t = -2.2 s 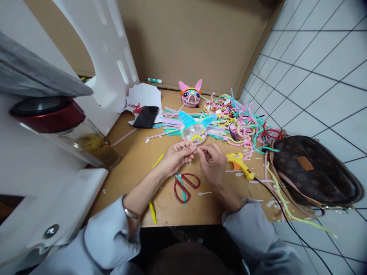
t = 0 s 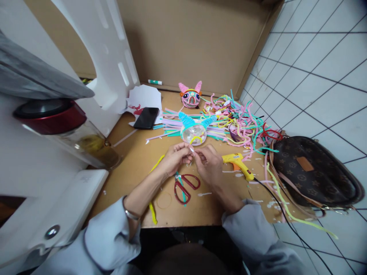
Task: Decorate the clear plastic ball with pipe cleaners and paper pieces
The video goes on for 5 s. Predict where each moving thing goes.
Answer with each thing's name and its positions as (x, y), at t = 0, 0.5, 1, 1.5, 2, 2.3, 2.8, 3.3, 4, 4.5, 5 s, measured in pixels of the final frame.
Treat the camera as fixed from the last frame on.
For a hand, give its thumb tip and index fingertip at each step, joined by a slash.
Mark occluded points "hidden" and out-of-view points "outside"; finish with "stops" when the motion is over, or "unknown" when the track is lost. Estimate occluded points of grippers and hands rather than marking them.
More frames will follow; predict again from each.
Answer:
yellow hot glue gun: (237, 162) (237, 162) (237, 162) (237, 162) (237, 162) (234, 160) (241, 156) (232, 121) (214, 131) (227, 128) (218, 134)
small white paper piece: (192, 150) (195, 150) (196, 148) (195, 149) (192, 147) (187, 141) (187, 141) (187, 140) (185, 136) (191, 138) (190, 138)
left hand: (193, 152)/(193, 151) (199, 152)/(194, 154) (199, 149)/(194, 149) (195, 144)/(194, 149) (193, 148)/(187, 152) (187, 143)/(184, 146) (187, 142)/(184, 146) (188, 141)/(184, 145) (186, 138)/(183, 142) (192, 140)/(188, 143) (192, 140)/(188, 143)
right hand: (195, 152)/(192, 155) (197, 150)/(198, 156) (200, 144)/(197, 154) (199, 149)/(198, 154) (205, 148)/(206, 155) (228, 161)/(240, 161) (239, 162)/(246, 161) (225, 133)/(234, 127) (217, 139)/(219, 135) (224, 137)/(228, 135) (219, 141)/(221, 138)

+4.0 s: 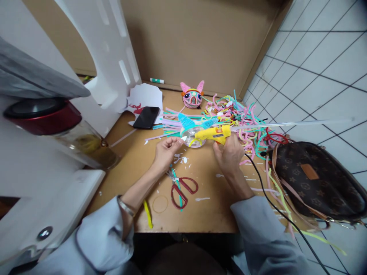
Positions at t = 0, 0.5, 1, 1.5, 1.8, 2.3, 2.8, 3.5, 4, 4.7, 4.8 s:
yellow hot glue gun: (215, 134) (228, 132) (219, 137) (226, 134) (220, 136) (219, 136) (219, 137) (219, 139) (232, 140) (237, 177) (236, 175)
small white paper piece: (184, 138) (191, 141) (189, 141) (189, 142) (189, 143) (189, 143) (188, 145) (187, 148) (187, 141) (199, 146) (206, 143)
left hand: (185, 141)/(183, 144) (192, 143)/(187, 146) (192, 143)/(187, 146) (192, 143)/(188, 146) (192, 143)/(187, 147) (192, 144)/(187, 147) (190, 147)/(187, 149) (190, 150)/(188, 151) (188, 143)/(186, 146) (200, 147)/(192, 150) (206, 146)/(199, 148)
right hand: (217, 142)/(220, 138) (225, 141)/(229, 138) (220, 144)/(222, 141) (222, 143)/(225, 140) (218, 145)/(222, 143) (217, 146)/(222, 145) (218, 147)/(223, 147) (219, 148)/(222, 147) (224, 149)/(232, 148) (241, 171)/(240, 171) (237, 156)/(232, 157)

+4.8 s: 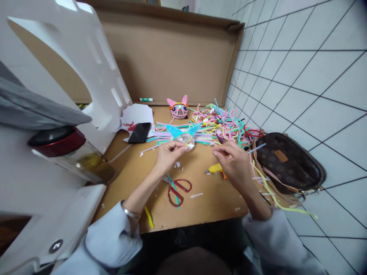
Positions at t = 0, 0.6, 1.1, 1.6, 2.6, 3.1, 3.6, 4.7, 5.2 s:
small white paper piece: (190, 145) (193, 141) (193, 141) (195, 138) (189, 135) (188, 136) (185, 140) stops
left hand: (190, 147)/(185, 150) (192, 142)/(190, 145) (191, 143)/(189, 146) (186, 141)/(186, 137) (177, 144)/(181, 139) (172, 144)/(176, 139) stops
right hand: (215, 150)/(212, 153) (197, 140)/(195, 141) (195, 141)/(195, 142) (198, 138)/(198, 141) (193, 137)/(193, 138) (191, 138)/(191, 140) (186, 141)/(187, 142) stops

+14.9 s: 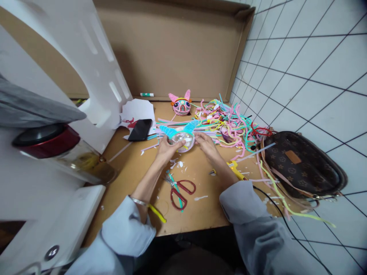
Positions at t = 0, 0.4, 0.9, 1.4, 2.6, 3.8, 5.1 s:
yellow hot glue gun: (231, 167) (231, 167) (231, 167) (231, 167) (231, 167) (227, 170) (207, 140)
left hand: (184, 142)/(173, 140) (186, 143)/(176, 138) (188, 144)/(177, 133) (176, 136)/(173, 137) (165, 127)/(183, 129) (184, 140)/(182, 141) (174, 142)/(173, 143)
right hand: (195, 138)/(192, 135) (196, 139)/(193, 136) (196, 138)/(193, 135) (198, 139)/(196, 135) (181, 145)/(178, 148) (222, 173)/(219, 171) (205, 147)/(213, 139)

